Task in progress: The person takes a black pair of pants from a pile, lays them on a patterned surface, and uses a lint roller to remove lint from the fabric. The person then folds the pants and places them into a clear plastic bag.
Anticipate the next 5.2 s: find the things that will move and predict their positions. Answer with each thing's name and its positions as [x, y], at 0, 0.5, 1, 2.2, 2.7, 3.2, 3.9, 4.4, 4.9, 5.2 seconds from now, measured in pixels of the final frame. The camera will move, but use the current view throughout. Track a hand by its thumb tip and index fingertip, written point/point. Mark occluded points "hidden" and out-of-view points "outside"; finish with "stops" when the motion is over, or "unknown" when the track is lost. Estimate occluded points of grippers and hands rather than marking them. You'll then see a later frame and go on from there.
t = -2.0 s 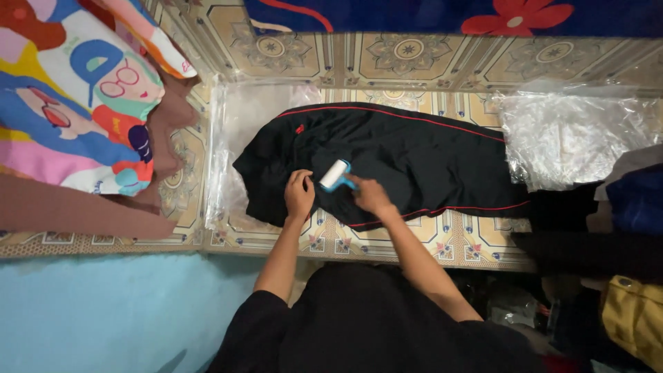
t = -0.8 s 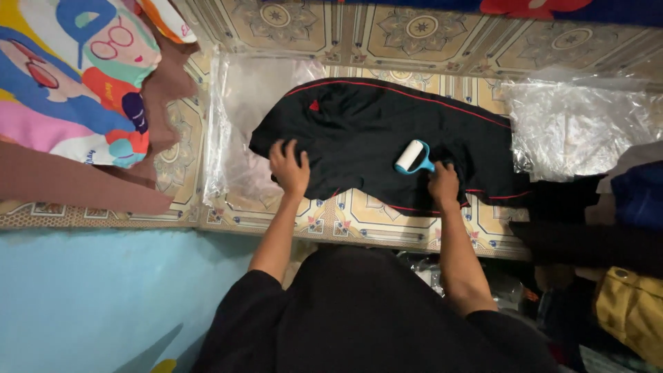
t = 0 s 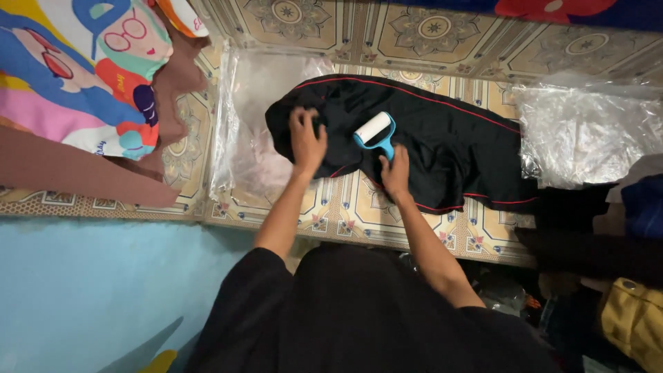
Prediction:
black pants with red piping: [402, 137] [406, 139] [404, 141] [393, 142] [386, 154] [384, 147] [388, 146] [397, 154] [396, 150] [399, 144]
blue lint roller: [376, 134] [373, 143] [382, 170] [391, 170] [318, 157] [374, 148] [387, 171] [419, 158] [404, 138] [394, 156]
left hand: [322, 127]/[315, 114] [333, 178]/[326, 161] [298, 176]/[305, 179] [262, 138]/[250, 132] [302, 179]/[300, 172] [331, 195]/[324, 171] [307, 176]/[304, 157] [328, 200]/[333, 187] [310, 166]/[316, 145] [321, 146]/[318, 141]
right hand: [380, 155]/[390, 148] [384, 168]/[392, 159] [397, 182]/[405, 172] [414, 177]/[406, 165] [346, 166]/[333, 154] [399, 164]/[392, 148] [395, 193]/[406, 177] [428, 182]/[432, 176] [416, 154]/[414, 144] [412, 166]/[410, 154]

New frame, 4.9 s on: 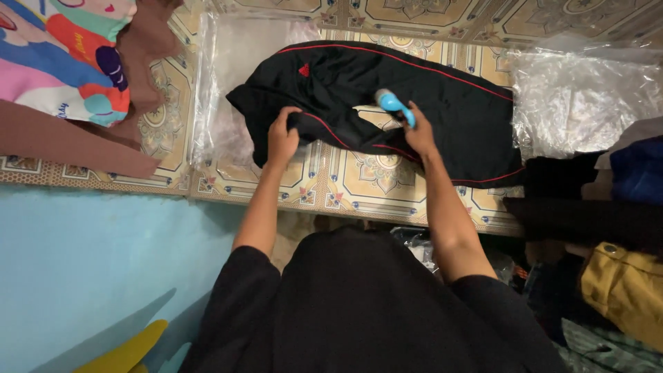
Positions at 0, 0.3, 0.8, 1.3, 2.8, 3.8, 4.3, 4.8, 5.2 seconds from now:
black pants with red piping: [381, 116] [386, 110] [387, 121] [381, 121] [378, 123] [370, 127] [368, 117] stops
blue lint roller: [392, 105] [381, 123] [430, 89] [369, 122] [412, 127] [439, 138] [426, 99] [410, 150] [389, 166]
left hand: [292, 132]/[298, 110] [304, 112]/[301, 107] [309, 80]/[301, 58] [296, 126]/[266, 107] [335, 124]/[336, 104] [357, 115]/[356, 116] [389, 145]/[380, 117] [361, 140]/[363, 128] [367, 154]/[371, 133]
right hand: [403, 121]/[401, 110] [400, 134]/[398, 122] [449, 117]/[446, 107] [384, 136]/[387, 122] [425, 143]/[432, 135] [464, 154]/[459, 139] [440, 122]/[441, 109] [428, 169]/[426, 156] [417, 158]/[423, 152]

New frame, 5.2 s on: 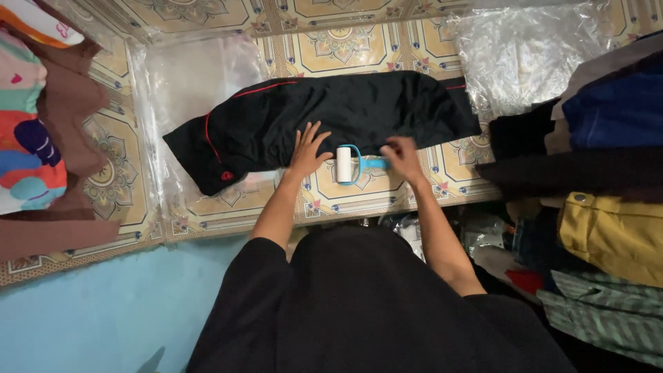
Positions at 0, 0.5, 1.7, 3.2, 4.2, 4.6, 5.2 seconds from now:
blue lint roller: [353, 164] [343, 158] [343, 158] [405, 134] [391, 106] [408, 133] [397, 127]
left hand: [332, 153]/[330, 131] [309, 139]/[306, 123] [302, 137]/[307, 115] [368, 162]/[375, 150] [333, 140]/[334, 120] [335, 149]/[333, 129] [313, 150]/[306, 141]
right hand: [381, 146]/[387, 138] [436, 110]/[432, 111] [384, 145]/[387, 131] [411, 148]/[415, 129] [397, 136]/[397, 114] [425, 145]/[420, 127] [417, 126]/[406, 112]

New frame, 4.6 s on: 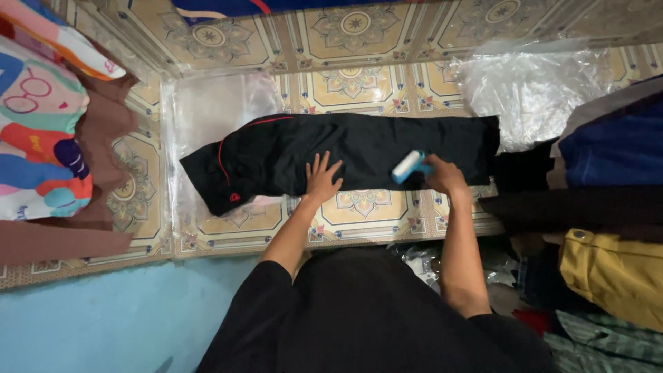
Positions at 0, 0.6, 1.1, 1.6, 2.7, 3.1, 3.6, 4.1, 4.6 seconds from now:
blue lint roller: [410, 167] [402, 161] [363, 166] [330, 167] [387, 156] [306, 137] [311, 154] [327, 154] [325, 167]
left hand: [342, 180]/[341, 161] [321, 180]/[315, 171] [311, 179]/[306, 178] [313, 189]/[295, 161] [312, 190]/[305, 168] [314, 197]/[305, 168] [294, 180]/[292, 173] [276, 176]/[248, 168] [272, 174]/[259, 166]
right hand: [428, 180]/[423, 162] [420, 161]/[410, 148] [383, 166]/[371, 156] [351, 166]/[340, 157] [417, 170]/[407, 151] [321, 152]/[317, 134] [328, 160]/[321, 149] [347, 166]/[340, 149] [344, 165]/[331, 159]

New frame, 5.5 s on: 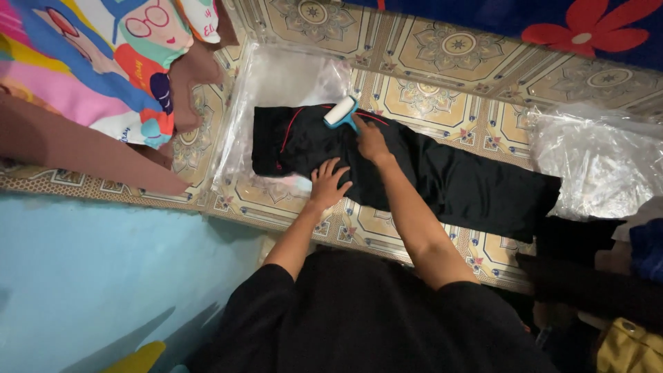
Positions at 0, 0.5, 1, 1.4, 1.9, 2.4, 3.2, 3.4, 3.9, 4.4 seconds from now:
black pants with red piping: [404, 168] [404, 169] [407, 171] [411, 175] [408, 176] [403, 173] [404, 173] [402, 174] [406, 174] [416, 179]
blue lint roller: [343, 114] [328, 136] [384, 152] [378, 162] [330, 137] [297, 133] [328, 117] [367, 142] [320, 161] [373, 156]
left hand: [351, 183]/[348, 168] [317, 170]/[304, 156] [322, 174]/[305, 157] [317, 172]/[309, 158] [322, 168]/[317, 165] [315, 173]/[317, 167] [306, 170]/[302, 165] [296, 163]/[289, 151] [284, 144]/[271, 153] [314, 127]/[296, 118]
right hand: [359, 139]/[352, 114] [349, 150]/[343, 136] [401, 178]/[400, 158] [396, 182]/[392, 160] [349, 149]/[337, 134] [317, 146]/[304, 131] [351, 127]/[338, 110] [391, 144]/[378, 135] [342, 170]/[335, 151] [391, 176]/[392, 164]

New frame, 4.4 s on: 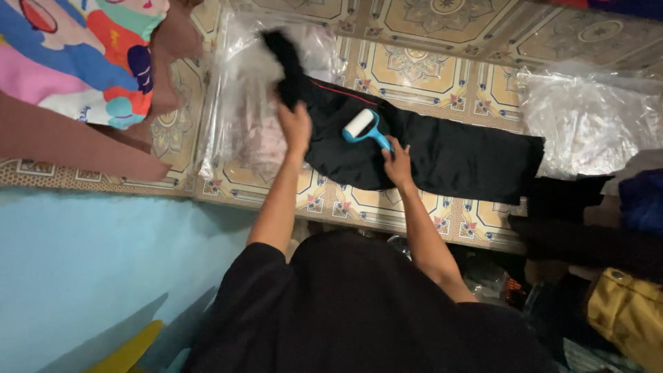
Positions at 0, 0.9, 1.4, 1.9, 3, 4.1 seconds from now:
black pants with red piping: [409, 148] [424, 152] [423, 153] [428, 152] [407, 147] [434, 149]
blue lint roller: [364, 127] [334, 138] [392, 142] [357, 104] [422, 155] [400, 152]
left hand: [300, 99]/[281, 90] [387, 185]/[385, 183] [340, 166]/[337, 156] [346, 153]/[343, 151] [314, 111]/[303, 106] [374, 152]/[375, 140]
right hand: [383, 148]/[383, 134] [357, 147]/[349, 134] [415, 154]/[409, 139] [378, 122]/[373, 102] [446, 172]/[442, 157] [419, 160]/[418, 151]

